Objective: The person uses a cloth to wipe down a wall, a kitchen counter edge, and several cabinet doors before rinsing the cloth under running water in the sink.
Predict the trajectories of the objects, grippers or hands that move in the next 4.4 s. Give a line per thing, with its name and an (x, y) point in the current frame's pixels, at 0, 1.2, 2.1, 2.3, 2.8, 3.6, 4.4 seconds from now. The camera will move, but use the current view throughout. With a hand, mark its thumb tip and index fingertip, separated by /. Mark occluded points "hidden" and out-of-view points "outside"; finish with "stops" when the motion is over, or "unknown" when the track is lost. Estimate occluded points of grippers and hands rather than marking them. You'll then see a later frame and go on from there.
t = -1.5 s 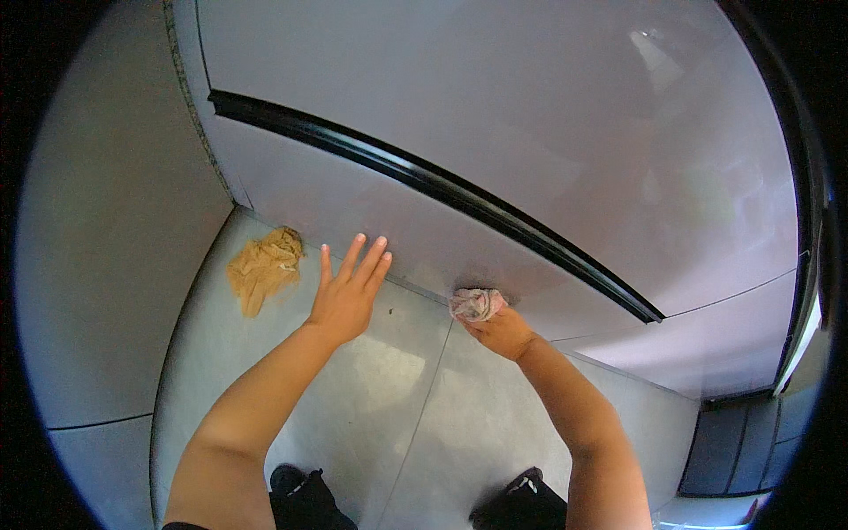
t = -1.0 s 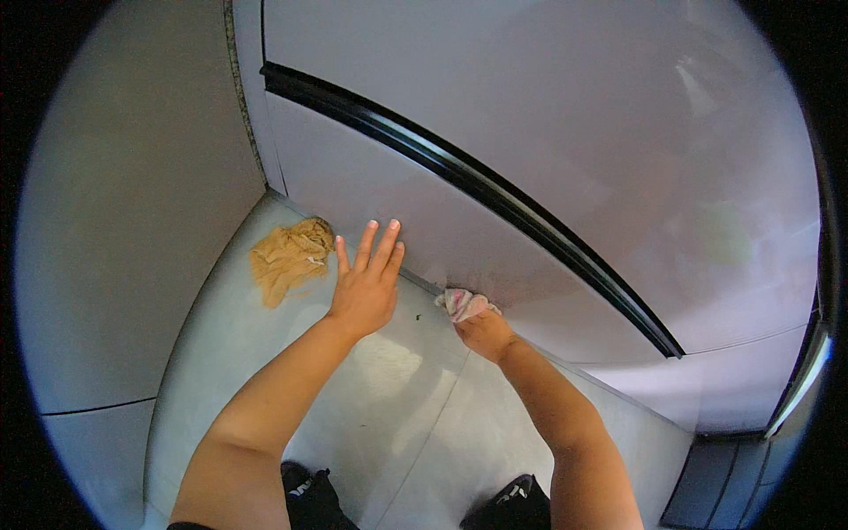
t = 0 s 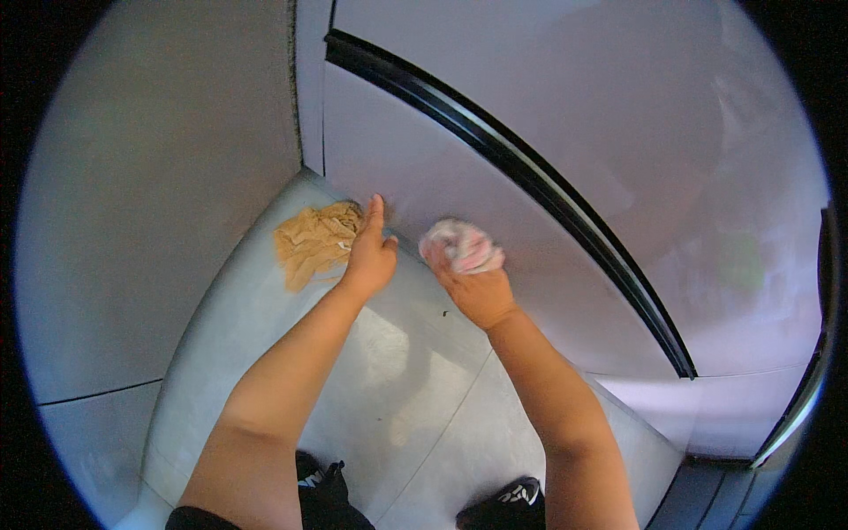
pink and grey cloth: (461, 248) (390, 218) (440, 154) (459, 258) (503, 261) (497, 266) (461, 283)
left hand: (391, 240)/(379, 199) (361, 235)/(348, 210) (362, 228)/(353, 196) (411, 242)/(401, 200) (435, 262)/(424, 210) (432, 247)/(413, 206) (434, 252)/(458, 267)
right hand: (449, 265)/(439, 243) (382, 241)/(368, 223) (395, 205)/(379, 171) (440, 275)/(430, 248) (476, 282)/(471, 252) (467, 302)/(458, 283) (482, 300)/(473, 260)

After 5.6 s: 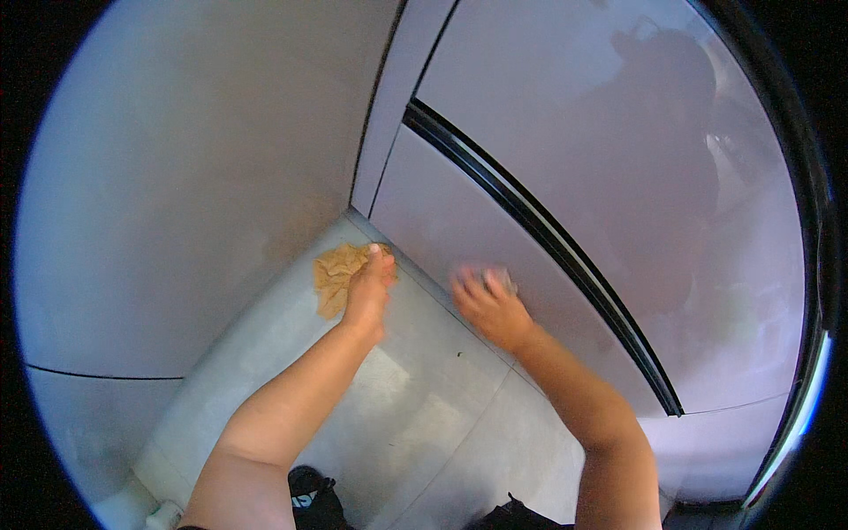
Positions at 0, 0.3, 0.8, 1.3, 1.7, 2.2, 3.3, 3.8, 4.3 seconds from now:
pink and grey cloth: (485, 278) (439, 212) (400, 157) (397, 166) (491, 323) (520, 340) (546, 383) (692, 300) (699, 248)
left hand: (376, 246)/(390, 260) (377, 242)/(389, 249) (366, 255)/(375, 260) (359, 260)/(366, 262) (381, 262)/(383, 262) (509, 298)/(493, 293) (528, 305)/(506, 304) (651, 250)/(625, 182) (606, 280)/(612, 213)
right hand: (474, 309)/(461, 289) (426, 251)/(411, 225) (376, 205)/(368, 180) (376, 220)/(372, 201) (482, 348)/(473, 328) (507, 360)/(503, 342) (537, 403)/(530, 389) (652, 318)/(660, 299) (678, 284)/(689, 249)

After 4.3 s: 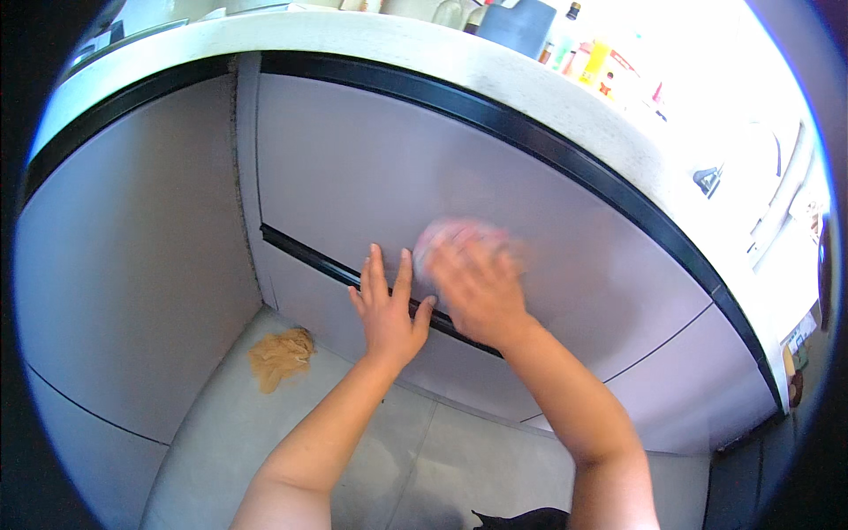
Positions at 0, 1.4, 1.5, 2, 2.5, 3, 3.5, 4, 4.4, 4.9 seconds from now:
pink and grey cloth: (464, 246) (360, 219) (364, 221) (355, 220) (353, 216) (364, 225) (343, 250) (318, 196) (318, 204) (317, 210)
left hand: (427, 299)/(403, 253) (395, 305)/(374, 271) (396, 308)/(374, 271) (395, 302)/(374, 276) (395, 305)/(378, 281) (391, 306)/(375, 278) (331, 265)/(341, 256) (334, 206)/(312, 190) (331, 208)/(319, 205) (323, 207)/(310, 208)
right hand: (463, 280)/(444, 252) (351, 245)/(335, 205) (355, 247)/(341, 207) (347, 235)/(338, 208) (348, 230)/(338, 204) (353, 239)/(346, 212) (336, 260)/(338, 232) (397, 309)/(404, 276) (403, 316)/(405, 285) (394, 316)/(397, 284)

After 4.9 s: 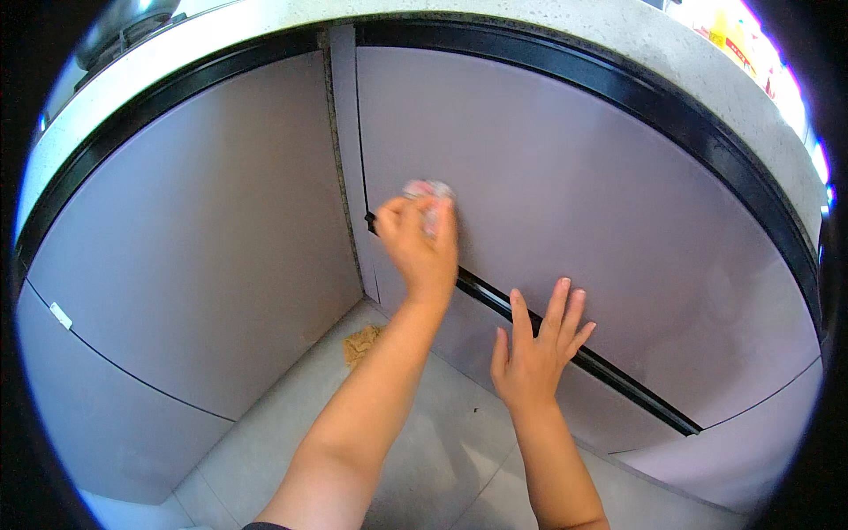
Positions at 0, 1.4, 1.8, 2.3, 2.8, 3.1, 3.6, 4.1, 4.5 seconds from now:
pink and grey cloth: (428, 201) (437, 197) (489, 226) (423, 171) (422, 195) (410, 186) (446, 198) (502, 230) (521, 232)
left hand: (436, 199)/(420, 198) (433, 197)/(420, 195) (483, 225)/(472, 218) (443, 190)/(431, 183) (438, 203)/(424, 199) (427, 189)/(413, 186) (446, 204)/(436, 199) (497, 234)/(492, 219) (515, 232)/(514, 218)

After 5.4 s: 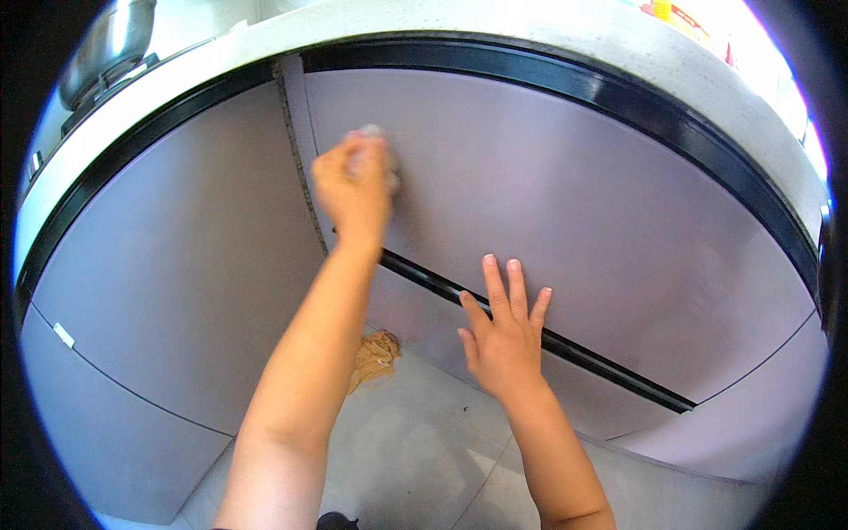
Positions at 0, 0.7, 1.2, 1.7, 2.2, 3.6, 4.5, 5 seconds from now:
pink and grey cloth: (371, 152) (598, 204) (610, 163) (566, 93) (587, 97) (665, 142) (618, 112) (690, 172)
left hand: (400, 153)/(387, 147) (585, 214)/(583, 202) (605, 194)/(614, 180) (598, 127)/(588, 108) (614, 106)/(603, 90) (667, 163)/(674, 147) (643, 118)/(632, 102) (691, 190)/(705, 175)
right hand: (469, 331)/(469, 299) (597, 305)/(597, 280) (625, 309)/(627, 287) (654, 310)/(661, 288) (644, 305)/(649, 282) (641, 307)/(642, 286) (633, 301)/(632, 283) (632, 300)/(628, 282)

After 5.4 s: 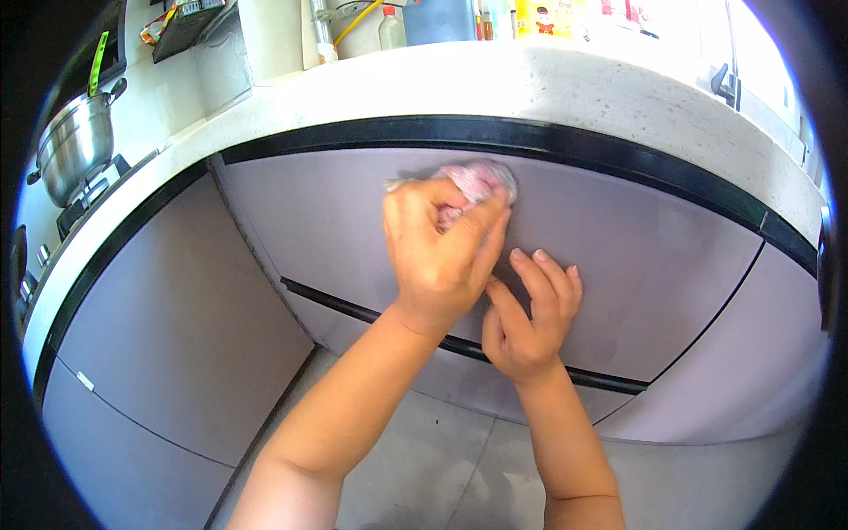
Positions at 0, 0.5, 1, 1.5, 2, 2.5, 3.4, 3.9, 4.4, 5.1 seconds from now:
pink and grey cloth: (469, 188) (404, 135) (432, 189) (631, 265) (584, 251) (336, 266) (346, 269) (381, 248) (315, 228) (339, 238)
left hand: (476, 202)/(474, 183) (452, 176)/(442, 155) (462, 222)/(459, 206) (628, 283)/(647, 270) (576, 280)/(591, 270) (363, 268)/(345, 257) (357, 279)/(348, 260) (325, 282)/(320, 264) (344, 302)/(328, 274) (343, 310)/(335, 284)
right hand: (504, 298)/(493, 279) (535, 293)/(532, 270) (567, 297)/(565, 276) (689, 295)/(703, 274) (730, 304)/(749, 280) (526, 318)/(507, 302) (425, 344)/(414, 320) (381, 252)/(363, 220) (309, 263)/(295, 237) (316, 274)/(307, 252)

